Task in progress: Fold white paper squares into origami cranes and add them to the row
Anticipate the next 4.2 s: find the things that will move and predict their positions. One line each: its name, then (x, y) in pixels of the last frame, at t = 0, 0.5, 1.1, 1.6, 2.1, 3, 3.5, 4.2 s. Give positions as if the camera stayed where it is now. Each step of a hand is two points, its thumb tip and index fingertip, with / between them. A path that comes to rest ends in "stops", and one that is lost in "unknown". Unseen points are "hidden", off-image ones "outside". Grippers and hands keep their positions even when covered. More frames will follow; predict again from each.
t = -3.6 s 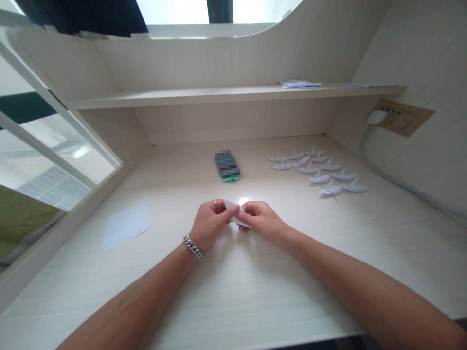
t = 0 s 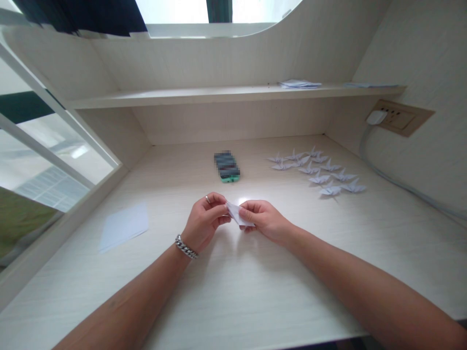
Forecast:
partly folded white origami paper: (238, 214) (234, 206) (242, 204) (245, 200) (242, 207) (236, 205) (234, 213) (233, 215)
left hand: (232, 207)/(226, 205) (240, 212)/(229, 208) (240, 208)/(229, 206) (229, 202)/(224, 201) (240, 208)/(238, 216) (242, 211)/(236, 218) (238, 212)/(234, 214) (236, 204)/(235, 215)
right hand: (237, 211)/(240, 220) (236, 211)/(237, 210) (238, 201)/(236, 213) (244, 195)/(244, 207) (236, 207)/(244, 220) (236, 205)/(242, 215) (238, 216)/(239, 219) (235, 210)/(240, 216)

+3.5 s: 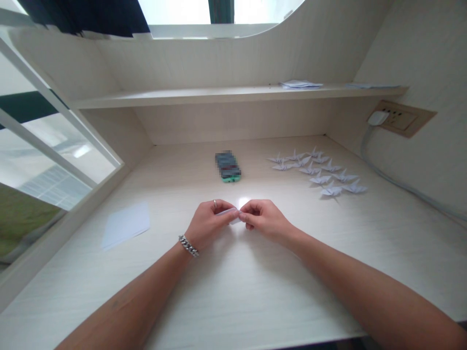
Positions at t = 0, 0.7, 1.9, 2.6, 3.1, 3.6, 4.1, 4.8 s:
left hand: (239, 212)/(236, 213) (237, 204)/(236, 214) (239, 208)/(236, 200) (241, 211)/(238, 207) stops
right hand: (239, 216)/(241, 218) (236, 209)/(242, 216) (242, 206)/(239, 200) (240, 210)/(238, 206) stops

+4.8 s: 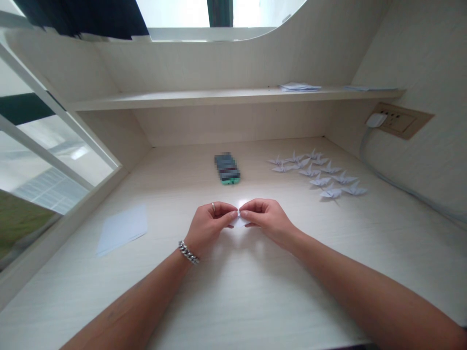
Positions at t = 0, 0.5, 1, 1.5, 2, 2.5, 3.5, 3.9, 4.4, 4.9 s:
left hand: (241, 214)/(238, 213) (241, 216)/(238, 212) (236, 211)/(238, 208) (241, 216)/(237, 210) (241, 218)/(236, 212) (242, 217)/(239, 214) (241, 220)/(240, 217) (239, 222)/(235, 219) stops
right hand: (239, 214)/(240, 213) (239, 213)/(241, 211) (242, 212)/(245, 209) (241, 211)/(242, 208) (240, 211)/(241, 206) (241, 214)/(242, 208) (242, 220)/(240, 213) (247, 223)/(241, 214) (244, 222)/(243, 215) (250, 217)/(244, 208)

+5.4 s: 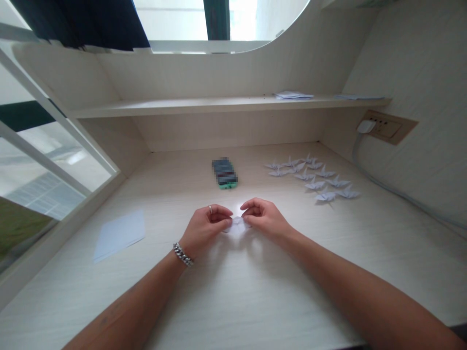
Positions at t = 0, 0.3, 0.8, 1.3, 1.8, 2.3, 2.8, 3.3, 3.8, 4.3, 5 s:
partly folded white origami paper: (237, 225) (236, 216) (235, 214) (236, 220) (236, 219) (236, 219) (233, 214) (233, 214) (236, 214) (236, 214) (234, 218)
left hand: (234, 223)/(233, 217) (229, 218)/(228, 212) (234, 216)/(233, 211) (234, 215)/(232, 214) (234, 217)/(233, 215) (235, 217)/(233, 220) (231, 214)/(228, 212) (230, 214)/(230, 213) (230, 217)/(233, 216) (232, 216)/(232, 214) (234, 216)/(232, 212)
right hand: (246, 220)/(241, 211) (255, 206)/(249, 205) (238, 213)/(229, 214) (236, 217)/(232, 215) (237, 218)/(236, 215) (237, 214)/(236, 218) (241, 213)/(241, 209) (239, 218)/(240, 213) (240, 217)/(242, 212) (239, 216)/(242, 213) (238, 215)/(237, 220)

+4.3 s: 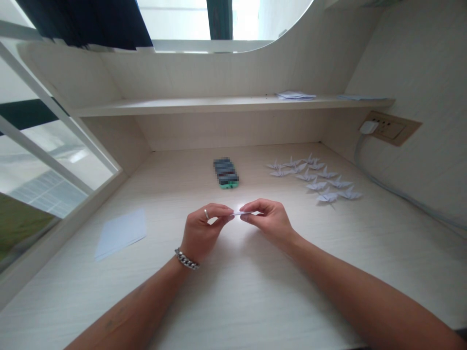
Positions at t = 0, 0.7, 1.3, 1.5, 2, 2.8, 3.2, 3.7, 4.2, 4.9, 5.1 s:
partly folded white origami paper: (237, 214) (235, 218) (238, 221) (238, 224) (240, 224) (238, 221) (239, 224) (240, 221) (241, 222) (237, 225) (237, 225)
left hand: (233, 216)/(233, 214) (235, 215)/(233, 212) (239, 219)/(238, 218) (239, 222)/(238, 219) (238, 221)/(238, 221) (237, 219)/(237, 214) (239, 220)/(235, 215) (239, 220)/(238, 211) (242, 219)/(240, 219) (235, 221)/(235, 224) (235, 222)/(235, 224)
right hand: (241, 216)/(243, 212) (239, 215)/(238, 220) (240, 218)/(238, 218) (239, 221)/(238, 219) (240, 219)/(239, 218) (243, 218)/(239, 218) (242, 220)/(239, 221) (245, 218)/(244, 223) (244, 219)/(242, 221) (240, 226)/(237, 222) (241, 221)/(239, 225)

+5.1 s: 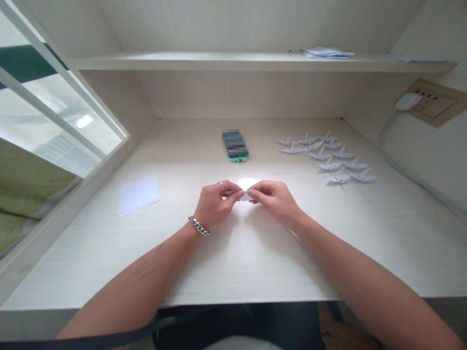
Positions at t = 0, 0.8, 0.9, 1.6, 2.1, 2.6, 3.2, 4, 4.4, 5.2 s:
right hand: (249, 192)/(247, 196) (248, 196)/(249, 202) (249, 195)/(250, 202) (259, 194)/(255, 198) (255, 193)/(255, 199) (248, 191)/(248, 193) stops

